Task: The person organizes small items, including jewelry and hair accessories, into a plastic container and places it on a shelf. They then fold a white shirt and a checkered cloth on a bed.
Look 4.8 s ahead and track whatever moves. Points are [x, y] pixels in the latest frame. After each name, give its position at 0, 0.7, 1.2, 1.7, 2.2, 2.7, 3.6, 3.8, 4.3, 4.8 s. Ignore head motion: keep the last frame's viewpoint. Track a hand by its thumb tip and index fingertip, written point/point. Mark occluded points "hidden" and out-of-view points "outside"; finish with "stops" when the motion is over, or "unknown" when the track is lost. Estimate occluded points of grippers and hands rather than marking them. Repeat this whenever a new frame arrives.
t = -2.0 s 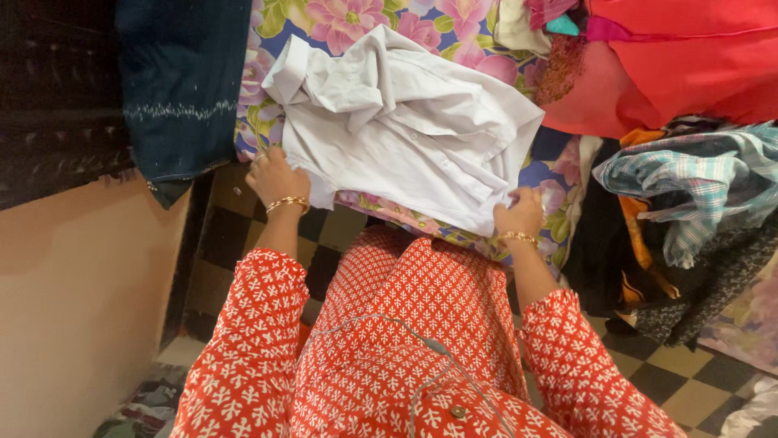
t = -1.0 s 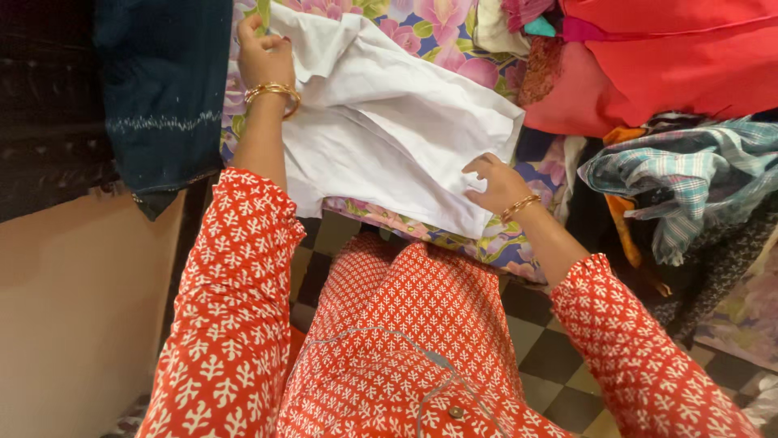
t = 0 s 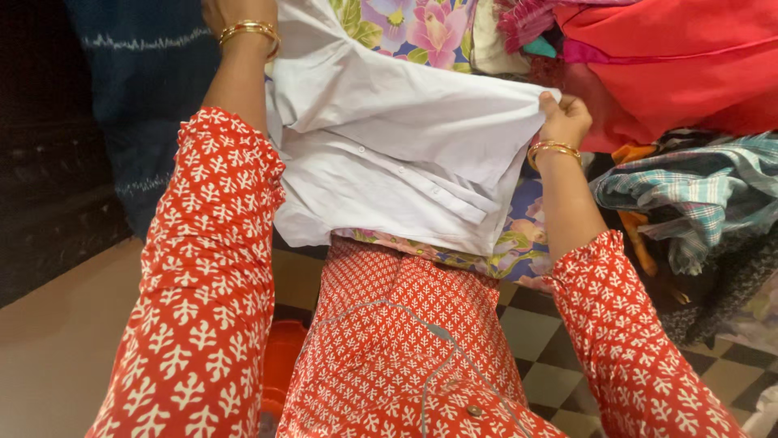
white collared shirt: [395, 144] [412, 136] [402, 142] [402, 147] [400, 140] [399, 133] [400, 149] [400, 152] [403, 156] [405, 161]
left hand: [269, 1]/[253, 3] [300, 74]/[295, 90] [266, 125]/[257, 130] [279, 187]/[269, 195] [294, 212]/[272, 205] [334, 219]/[326, 213] [305, 197]/[291, 164] [291, 218]/[259, 208] [290, 242]/[279, 243] [281, 181]/[267, 187]
right hand: [545, 92]/[550, 96] [505, 162]/[514, 167] [511, 187]/[522, 193] [477, 221]/[499, 213] [518, 186]/[529, 188] [490, 237]/[495, 239] [489, 222]/[505, 194] [488, 241]/[511, 238] [486, 246]/[501, 247] [484, 200]/[487, 183]

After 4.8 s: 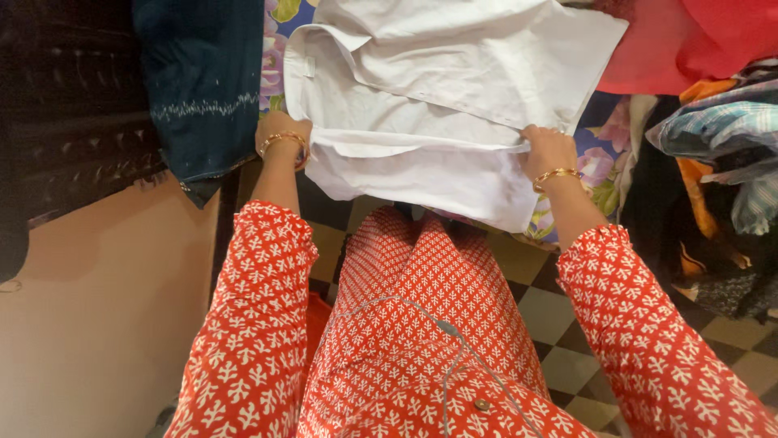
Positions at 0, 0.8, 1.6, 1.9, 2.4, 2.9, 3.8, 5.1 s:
white collared shirt: [438, 107] [433, 97] [421, 147] [434, 116] [449, 83] [446, 60] [419, 44] [451, 51]
left hand: [303, 125]/[288, 131] [319, 149]/[293, 145] [299, 228]/[285, 236] [307, 104]/[307, 110] outside [336, 69]/[298, 37] outside [340, 51]/[311, 47]
right hand: [520, 155]/[523, 136] [512, 197]/[527, 204] [511, 256]/[519, 256] [562, 190]/[565, 188] [626, 72]/[622, 81] [541, 139]/[573, 142] [392, 10]/[401, 1] [364, 105]/[354, 47]

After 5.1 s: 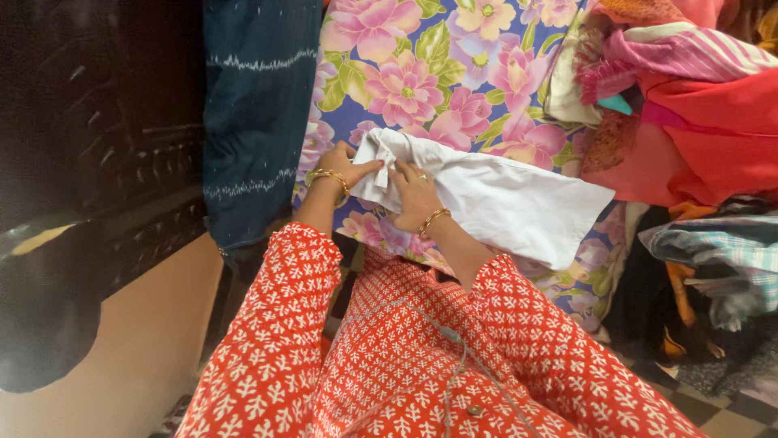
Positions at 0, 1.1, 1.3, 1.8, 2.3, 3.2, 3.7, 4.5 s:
white collared shirt: [477, 195] [502, 211] [484, 209] [500, 205] [444, 199] [374, 174] [421, 210] [421, 210]
blue and white checkered cloth: [723, 255] [723, 255] [723, 255] [723, 255] [723, 255] [723, 255] [766, 235] [660, 146]
left hand: [375, 164]/[348, 155] [434, 196]/[419, 173] [418, 196]/[409, 173] [493, 237]/[482, 193] [419, 216]/[414, 198] [393, 176]/[381, 151] [508, 286]/[507, 252] [606, 279]/[576, 225]
right hand: [393, 215]/[389, 167] [451, 215]/[463, 189] [439, 208]/[445, 180] [502, 209]/[510, 206] [450, 211]/[451, 198] [515, 240]/[532, 225] outside [719, 173]/[727, 164]

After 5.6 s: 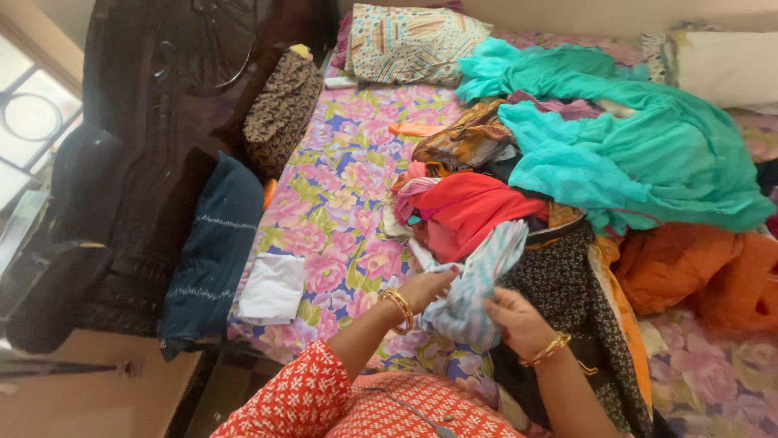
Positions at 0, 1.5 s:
blue and white checkered cloth: [477, 286] [362, 197]
left hand: [454, 276]/[445, 288] [123, 138]/[109, 114]
right hand: [484, 302]/[471, 298] [542, 207]/[542, 177]

